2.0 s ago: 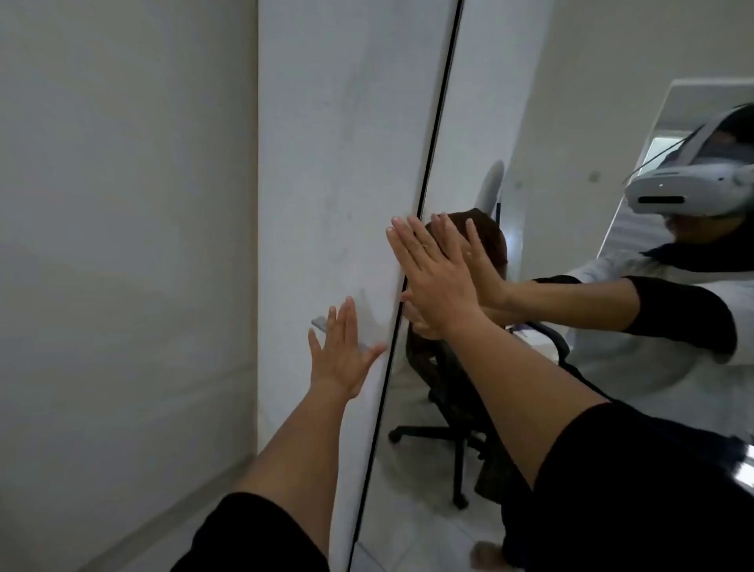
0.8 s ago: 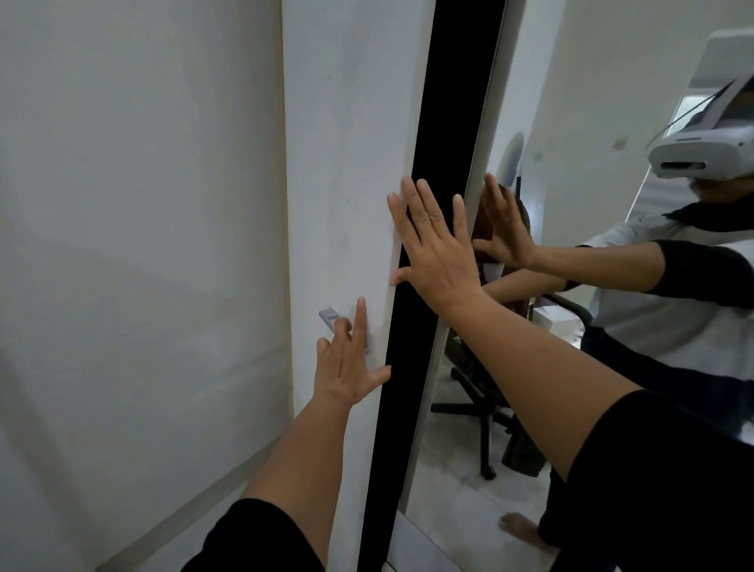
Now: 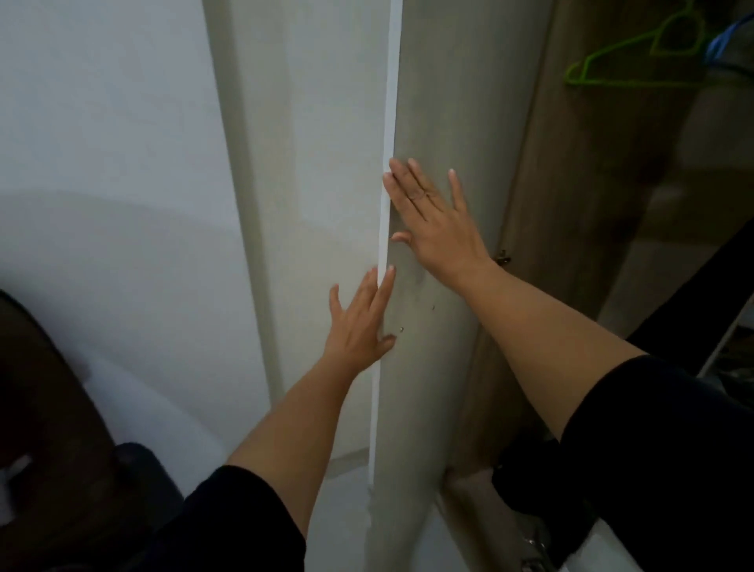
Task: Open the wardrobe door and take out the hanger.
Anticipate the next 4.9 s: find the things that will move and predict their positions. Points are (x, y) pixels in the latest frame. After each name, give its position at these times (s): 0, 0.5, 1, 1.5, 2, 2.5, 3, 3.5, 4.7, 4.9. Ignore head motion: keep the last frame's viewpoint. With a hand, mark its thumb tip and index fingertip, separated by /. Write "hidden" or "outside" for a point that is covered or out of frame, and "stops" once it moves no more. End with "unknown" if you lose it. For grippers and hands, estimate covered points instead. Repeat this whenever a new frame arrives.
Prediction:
white wardrobe door: (438, 259) (426, 202) (425, 193) (403, 153) (474, 85) stops
green plastic hanger: (674, 57) (674, 57) (674, 57) (674, 57) (674, 57) (674, 57) (609, 45) (618, 35) (664, 8) (672, 6)
left hand: (401, 330)/(384, 264) (352, 255)/(322, 176) (343, 220)/(309, 160) (389, 162)/(384, 122) (548, 119)/(557, 56) (577, 101)/(616, 24) (590, 86)/(608, 41) (611, 77)/(616, 26) (636, 56)/(644, 1) (636, 46)/outside
right hand: (397, 231)/(391, 172) (375, 192)/(376, 136) (372, 187)/(372, 145) (454, 148)/(455, 111) (657, 67)/(643, 8) (693, 72)/(675, 11) (710, 70)/(682, 30) (708, 71)/(696, 30) (729, 54)/(720, 13) (720, 61)/(717, 19)

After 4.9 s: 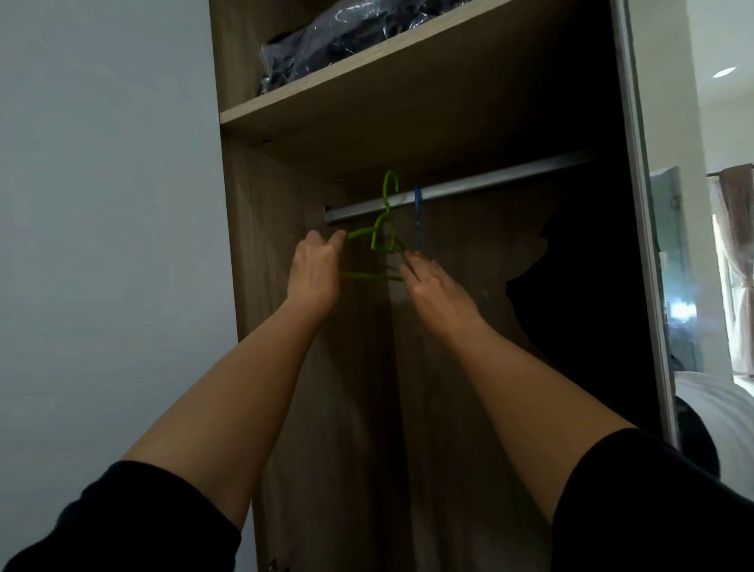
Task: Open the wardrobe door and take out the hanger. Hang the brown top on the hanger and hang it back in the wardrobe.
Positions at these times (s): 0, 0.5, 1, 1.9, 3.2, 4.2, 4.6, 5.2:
green plastic hanger: (383, 249) (353, 253) (220, 247) hidden hidden hidden hidden hidden
left hand: (339, 271)/(341, 227) (321, 284)/(308, 237) (143, 299)/(117, 215) unknown
right hand: (423, 285)/(400, 250) (421, 296)/(397, 253) (308, 318)/(298, 235) unknown

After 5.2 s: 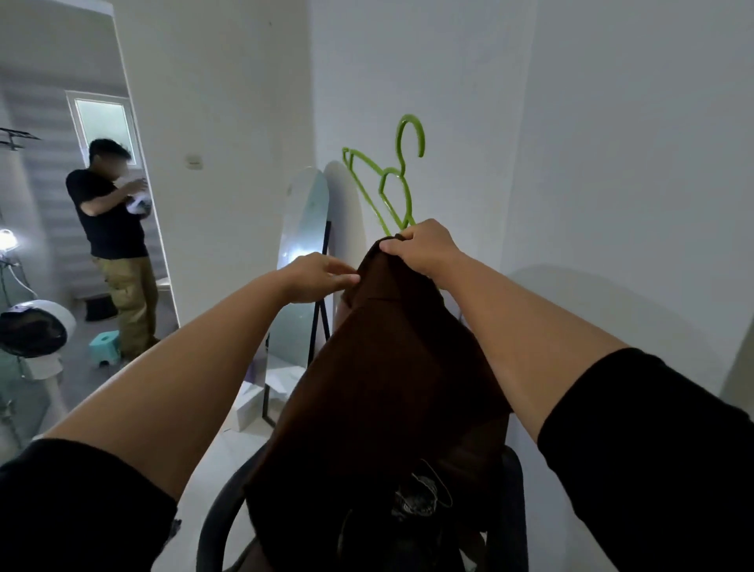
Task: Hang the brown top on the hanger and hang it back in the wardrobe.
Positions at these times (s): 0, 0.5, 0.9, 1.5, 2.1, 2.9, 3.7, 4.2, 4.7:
green plastic hanger: (394, 208) (494, 227) (551, 283) (446, 242) (485, 234) (584, 263) (496, 305) (430, 265) (417, 264)
brown long-sleeved top: (383, 389) (439, 383) (437, 428) (384, 505) (330, 496) (374, 507) (327, 475) (311, 425) (281, 405)
left hand: (360, 280)/(357, 277) (432, 269)/(410, 269) (413, 215)/(392, 235) (422, 304)/(407, 312) (410, 277)/(425, 266) (383, 270)/(369, 274) (380, 253)/(386, 257) (440, 150)/(456, 170) (437, 173)/(430, 187)
right hand: (382, 243)/(401, 257) (452, 248)/(455, 265) (524, 335)/(541, 344) (400, 264)/(420, 268) (418, 274)/(433, 267) (546, 264)/(565, 229) (556, 277)/(527, 300) (459, 244)/(434, 257) (433, 298)/(433, 251)

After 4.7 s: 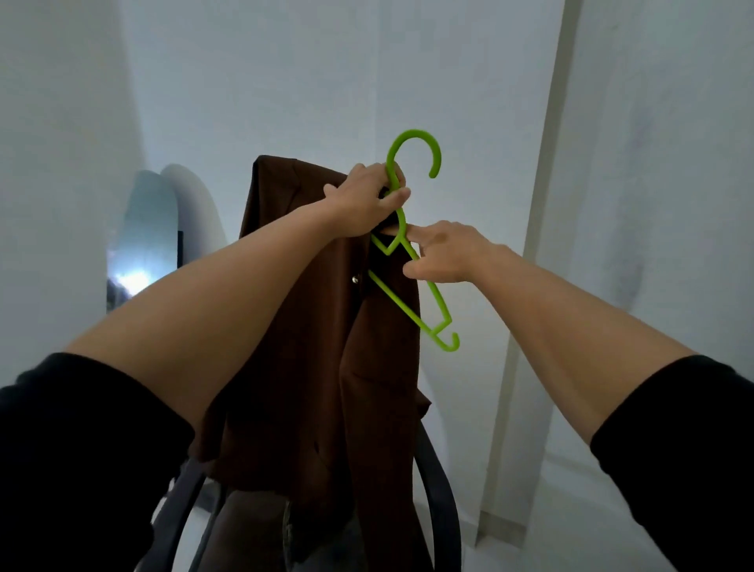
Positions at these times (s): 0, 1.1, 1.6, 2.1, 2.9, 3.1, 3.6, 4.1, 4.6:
green plastic hanger: (390, 244) (356, 229) (355, 250) (369, 257) (356, 230) (354, 232) (375, 248) (472, 239) (691, 222)
brown long-sleeved top: (330, 354) (313, 377) (330, 387) (369, 399) (344, 365) (336, 376) (356, 404) (441, 406) (609, 392)
left hand: (404, 184)/(398, 193) (369, 167)/(367, 172) (371, 195)/(374, 198) (384, 201)/(390, 205) (358, 175)/(357, 179) (353, 179)/(352, 182) (395, 185)/(372, 206) (493, 169)/(491, 198) (601, 261)/(621, 185)
right hand: (407, 264)/(391, 236) (424, 267)/(394, 254) (390, 276)/(373, 267) (400, 293)/(395, 273) (442, 310)/(444, 304) (441, 318)/(443, 316) (417, 264)/(421, 267) (528, 235)/(532, 226) outside

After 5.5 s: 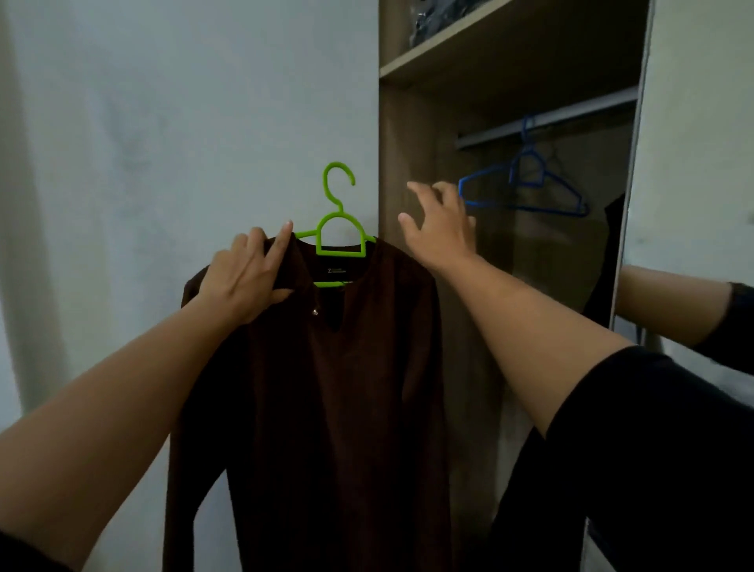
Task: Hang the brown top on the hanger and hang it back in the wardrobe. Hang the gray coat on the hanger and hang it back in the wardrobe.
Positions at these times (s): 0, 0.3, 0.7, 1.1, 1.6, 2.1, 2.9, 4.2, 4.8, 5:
green plastic hanger: (341, 251) (372, 228) (412, 209) (439, 190) (460, 171) (502, 180) (502, 187) (502, 187) hidden hidden
brown long-sleeved top: (330, 419) (358, 363) (407, 340) (432, 318) (455, 297) (487, 301) (491, 328) (491, 328) hidden hidden
blue plastic hanger: (527, 184) (527, 184) (527, 184) (517, 183) (538, 175) (556, 174) (505, 201) (349, 262) outside hidden
left hand: (296, 286)/(286, 216) (338, 253)/(333, 196) (383, 238)/(373, 188) (409, 216)/(400, 169) (434, 197)/(422, 151) (472, 201)/(471, 156) (463, 152)/(460, 153) (305, 224)/(304, 238) outside unknown
right hand: (403, 212)/(412, 182) (427, 194)/(444, 168) (452, 175)/(471, 158) (461, 171)/(474, 185) (488, 197)/(517, 182) (513, 204)/(519, 192) (467, 246)/(476, 236) (382, 243)/(402, 266) outside outside

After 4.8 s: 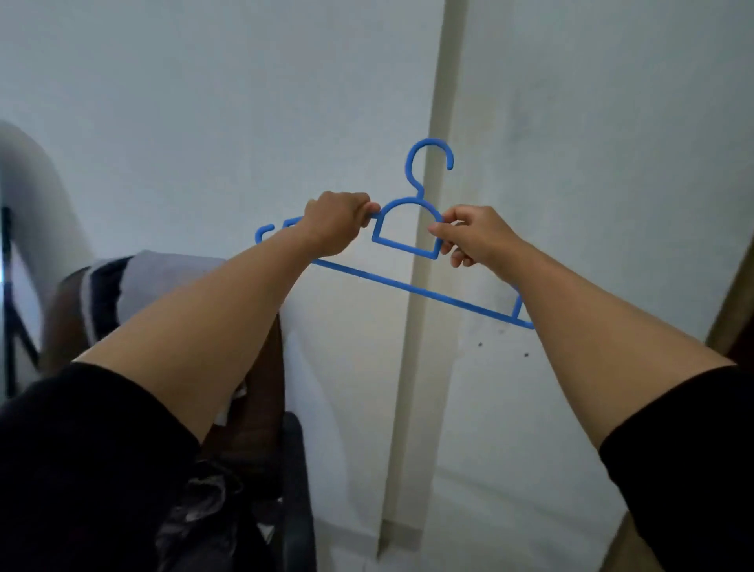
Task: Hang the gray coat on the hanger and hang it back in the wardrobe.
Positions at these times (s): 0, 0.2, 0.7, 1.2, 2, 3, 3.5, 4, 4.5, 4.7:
blue plastic hanger: (406, 245) (287, 255) (259, 246) (257, 229) (245, 243) (248, 243) (253, 227) (177, 194) (170, 225) (215, 255)
gray coat with dark panels: (165, 283) (165, 283) (165, 283) (165, 283) (219, 253) (198, 255) (142, 191) outside hidden hidden
left hand: (366, 201)/(358, 221) (251, 212)/(241, 234) (151, 257)/(147, 237) (204, 255)/(175, 249) (190, 266)/(192, 268) (191, 265)/(169, 265) (138, 224)/(150, 218) (141, 205)/(125, 207) (111, 230)/(128, 218) (115, 194)/(129, 186)
right hand: (430, 226)/(435, 234) (311, 236)/(313, 245) (282, 248)/(276, 217) (277, 230)/(268, 206) (255, 247)/(241, 242) (247, 250)/(245, 245) (234, 247)/(243, 219) (178, 225)/(181, 233) (138, 258)/(148, 238) (183, 290)/(189, 277)

